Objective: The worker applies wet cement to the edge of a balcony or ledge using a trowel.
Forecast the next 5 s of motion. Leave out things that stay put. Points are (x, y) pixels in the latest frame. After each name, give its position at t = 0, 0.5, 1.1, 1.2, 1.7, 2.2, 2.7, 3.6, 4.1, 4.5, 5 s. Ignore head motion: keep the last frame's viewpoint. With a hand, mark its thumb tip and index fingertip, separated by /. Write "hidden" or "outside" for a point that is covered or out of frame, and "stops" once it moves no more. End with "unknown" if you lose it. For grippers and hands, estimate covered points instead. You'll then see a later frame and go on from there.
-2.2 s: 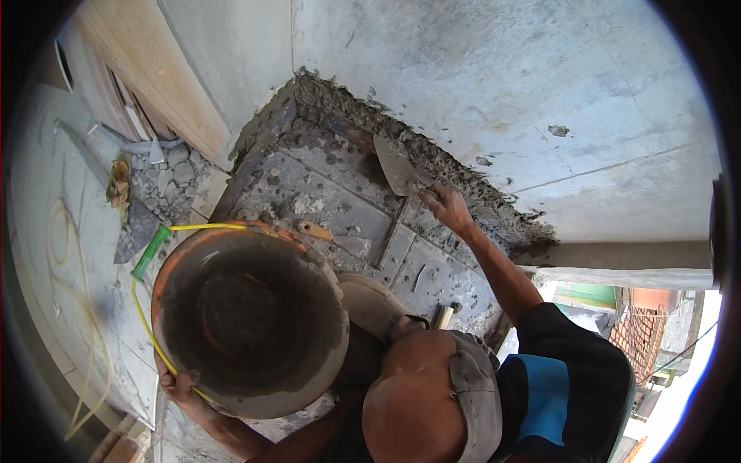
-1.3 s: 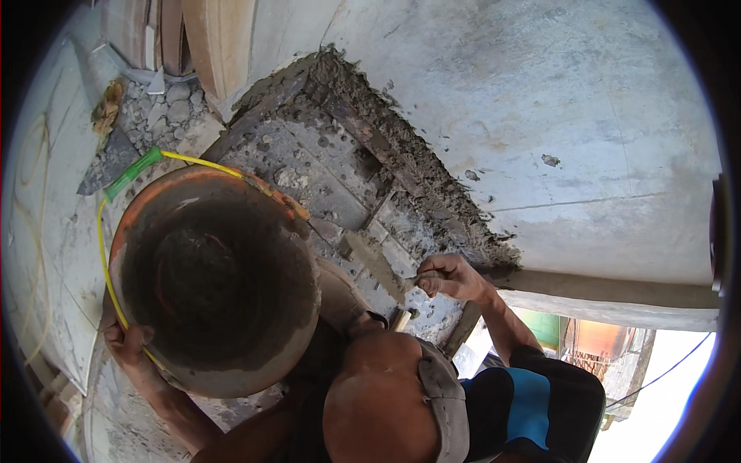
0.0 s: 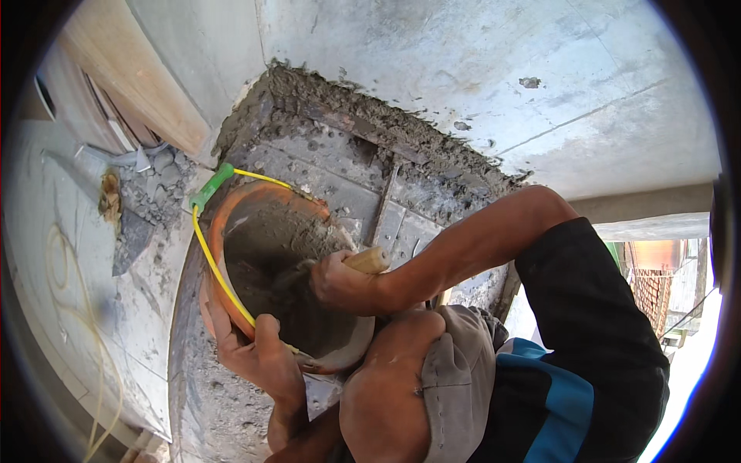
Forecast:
orange cement bucket with yellow handle and green grip: (289, 275) (270, 292) (254, 297) (256, 295) (257, 295) (251, 298) (267, 294) (268, 280) (277, 283) (264, 292) (250, 304)
pointed trowel with wooden handle: (308, 267) (314, 302) (465, 254) (496, 192) (313, 255) (248, 267) (254, 264) (290, 239) (306, 314) (343, 260) (475, 281)
left hand: (268, 324)/(226, 268) (242, 339)/(200, 286) (187, 351)/(156, 308) (192, 348)/(161, 302) (198, 316)/(176, 263) (197, 311)/(184, 254) (216, 288)/(207, 233) (242, 262)/(220, 214) (232, 295)/(201, 241) (198, 336)/(172, 290) (178, 352)/(157, 320)
right hand: (333, 285)/(331, 272) (373, 303)/(367, 289) (501, 245)/(501, 249) (509, 202)/(512, 211) (380, 264)/(373, 243) (302, 278)/(282, 264) (299, 253)/(276, 248) (331, 246)/(321, 230) (353, 313)/(352, 299) (400, 273)/(408, 267) (508, 272)/(511, 273)

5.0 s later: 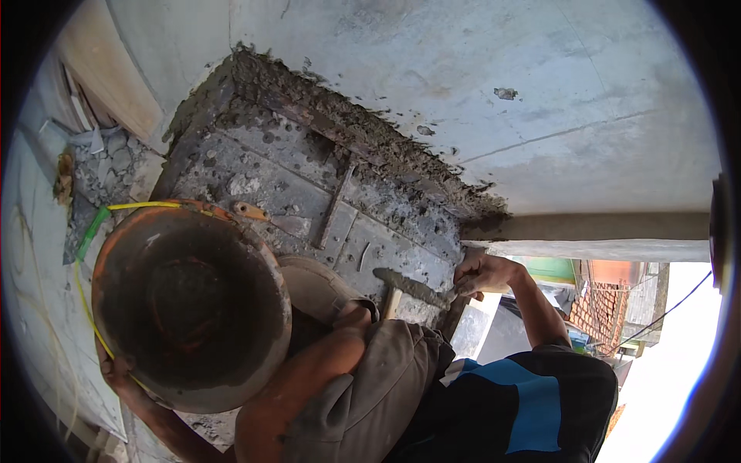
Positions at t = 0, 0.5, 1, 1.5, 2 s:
pointed trowel with wooden handle: (424, 292) (449, 215) (395, 196) (427, 189) (445, 194)
right hand: (459, 285)/(462, 286) (469, 237)/(474, 242) (411, 212)/(415, 215) (447, 206)/(452, 210) (462, 216)/(469, 218)

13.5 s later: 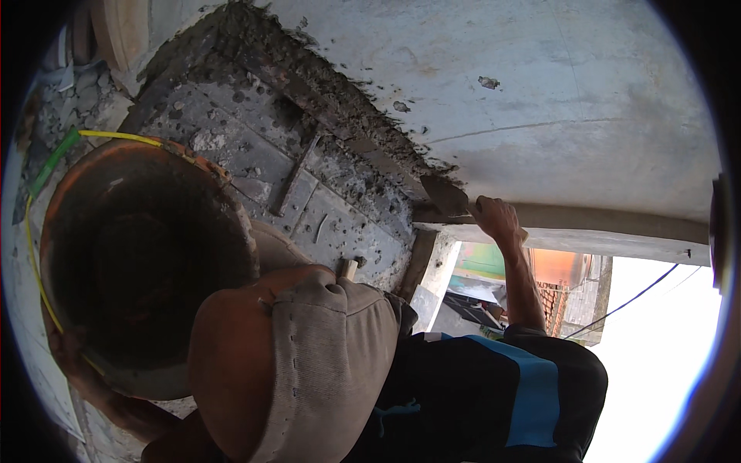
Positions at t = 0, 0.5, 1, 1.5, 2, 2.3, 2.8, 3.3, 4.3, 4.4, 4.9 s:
pointed trowel with wooden handle: (452, 198) (446, 168) (341, 193) (310, 131) (234, 81) (233, 78) (245, 71) (291, 97) (272, 161) (281, 74) (291, 77)
right hand: (469, 206)/(481, 209) (468, 188)/(479, 194) (366, 182)/(368, 189) (331, 150)/(341, 153) (247, 101)/(259, 103) (243, 94)/(257, 98) (258, 95)/(266, 100) (307, 122)/(312, 126) (305, 141)/(307, 148) (316, 100)/(319, 112) (311, 97)/(317, 99)

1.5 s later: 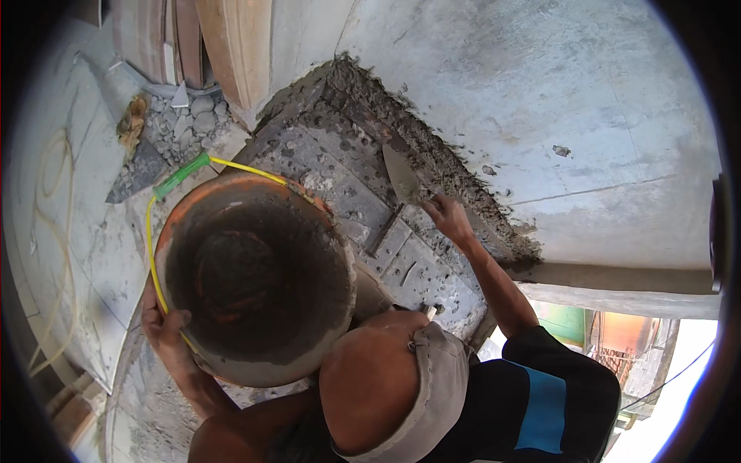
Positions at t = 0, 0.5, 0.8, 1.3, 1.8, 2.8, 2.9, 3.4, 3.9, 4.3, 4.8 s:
pointed trowel with wooden handle: (406, 184) (339, 130) (338, 127) (349, 122) (391, 151) (375, 210) (385, 134) (391, 134) (401, 129) (391, 178) (453, 186)
left hand: (178, 313)/(158, 261) (183, 322)/(163, 270) (179, 322)/(161, 272) (177, 321)/(159, 274) (178, 323)/(159, 273) (190, 327)/(169, 276) (191, 322)/(171, 272) (192, 326)/(172, 274) (188, 326)/(169, 274) (186, 327)/(165, 275) (182, 325)/(162, 278)
right hand: (424, 203)/(433, 206) (351, 150)/(361, 153) (348, 143)/(359, 147) (361, 146)/(367, 150) (405, 176)/(408, 179) (405, 197)/(406, 203) (415, 161)/(417, 171) (409, 154)/(413, 156) (420, 156)/(424, 157) (422, 204)/(429, 203) (477, 209)/(475, 219)

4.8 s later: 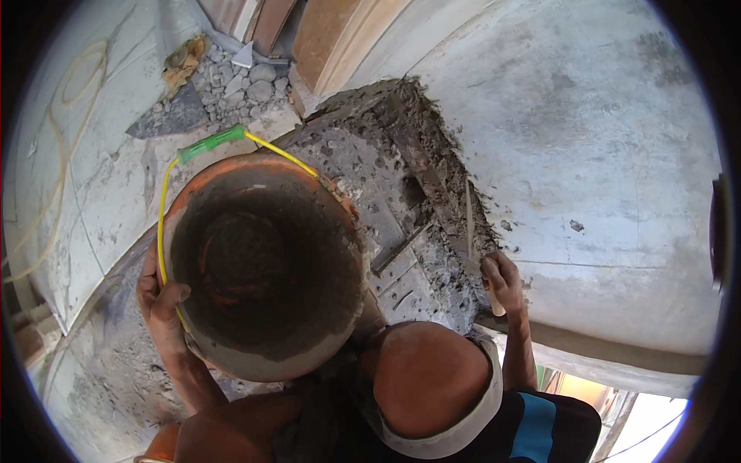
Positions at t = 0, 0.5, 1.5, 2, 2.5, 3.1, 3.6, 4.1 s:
orange cement bucket with yellow handle and green grip: (262, 267) (261, 268) (256, 268) (262, 277) (146, 290) (100, 413) hidden hidden
pointed trowel with wooden handle: (472, 231) (409, 156) (414, 300) (412, 233) hidden hidden hidden hidden
left hand: (181, 290)/(169, 233) (175, 291)/(165, 235) (165, 287)/(158, 235) (180, 320)/(161, 247) (124, 364)/(86, 305) unknown
right hand: (489, 258)/(483, 267) (418, 183)/(420, 187) (446, 294)/(444, 295) (432, 259)/(436, 261) (339, 201)/(329, 188) (342, 106)/(339, 96) (552, 171)/(526, 158) unknown

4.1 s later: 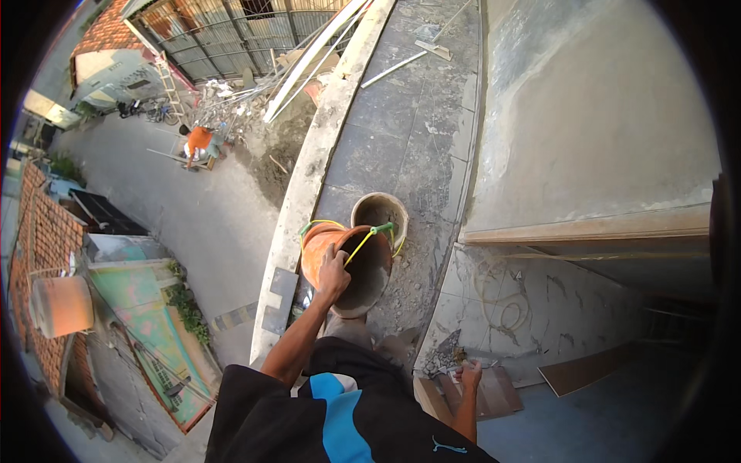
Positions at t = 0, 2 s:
orange cement bucket with yellow handle and green grip: (348, 266) (319, 144)
left hand: (341, 269)/(346, 257) (326, 162)/(315, 163)
right hand: (463, 362)/(467, 361) (493, 73)/(495, 79)

